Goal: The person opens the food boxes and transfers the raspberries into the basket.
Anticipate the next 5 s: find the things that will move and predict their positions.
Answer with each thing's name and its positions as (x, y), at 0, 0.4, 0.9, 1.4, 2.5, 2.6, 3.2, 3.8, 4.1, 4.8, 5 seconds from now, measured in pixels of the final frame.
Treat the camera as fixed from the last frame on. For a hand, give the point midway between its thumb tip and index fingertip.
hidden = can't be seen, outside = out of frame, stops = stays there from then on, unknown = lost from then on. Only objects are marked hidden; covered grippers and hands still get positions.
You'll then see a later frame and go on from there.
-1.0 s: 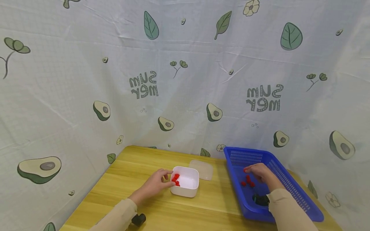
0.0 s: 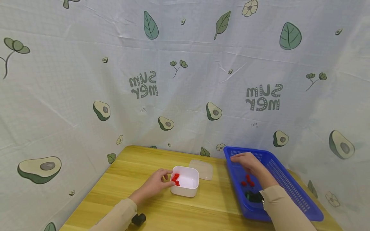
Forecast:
right hand: (238, 160) (231, 155) (219, 155) (206, 159) (188, 170) (187, 170) (183, 175) (184, 178) stops

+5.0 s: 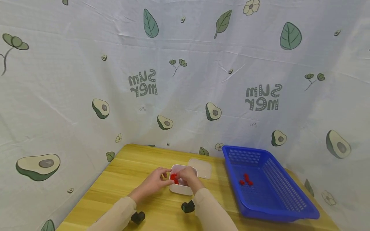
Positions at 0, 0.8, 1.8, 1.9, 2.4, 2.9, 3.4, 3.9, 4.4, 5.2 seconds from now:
red raspberry: hidden hidden hidden hidden (175, 176) (177, 173) (181, 166) (196, 161) (213, 158) (234, 161)
right hand: (184, 178) (182, 178) (182, 179) (182, 179) (183, 180) (184, 177) (188, 169) (203, 164) (221, 161) (243, 164)

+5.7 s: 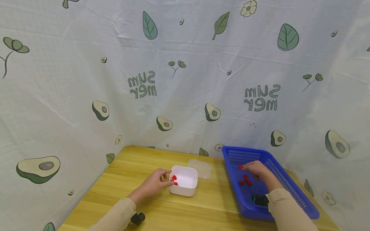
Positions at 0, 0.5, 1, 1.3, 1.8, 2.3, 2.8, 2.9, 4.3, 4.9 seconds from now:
right hand: (251, 171) (248, 169) (234, 155) (225, 153) (212, 155) (199, 161) (189, 166) (187, 168) (182, 179) (182, 180)

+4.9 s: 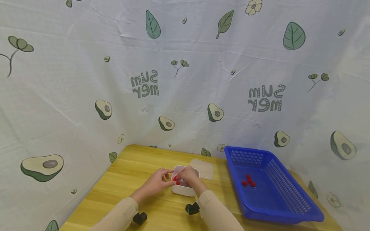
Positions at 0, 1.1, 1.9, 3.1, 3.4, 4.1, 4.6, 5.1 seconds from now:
red raspberry: (176, 178) (182, 169) (201, 162) (241, 167) (244, 169) (241, 180) stops
right hand: (184, 180) (188, 171) (208, 164) (250, 170) (253, 172) (245, 166) (231, 159) (216, 161)

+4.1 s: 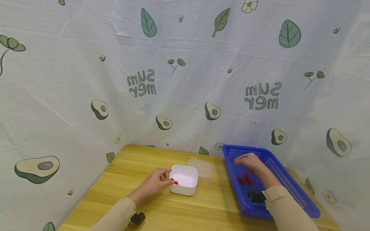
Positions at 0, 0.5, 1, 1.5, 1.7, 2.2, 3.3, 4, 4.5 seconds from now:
right hand: (243, 164) (228, 157) (213, 160) (201, 165) (197, 167) (189, 174) (187, 185) (189, 186) (187, 182)

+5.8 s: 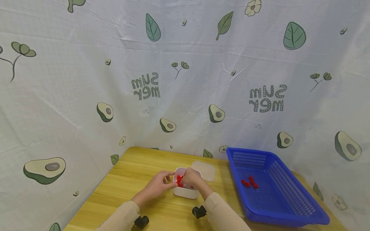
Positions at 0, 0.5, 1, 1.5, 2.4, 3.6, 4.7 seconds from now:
red raspberry: (183, 178) (183, 176) (188, 169) (200, 162) (225, 157) (242, 164) (251, 175)
right hand: (188, 185) (188, 180) (196, 171) (207, 163) (234, 157) (253, 166) (253, 168)

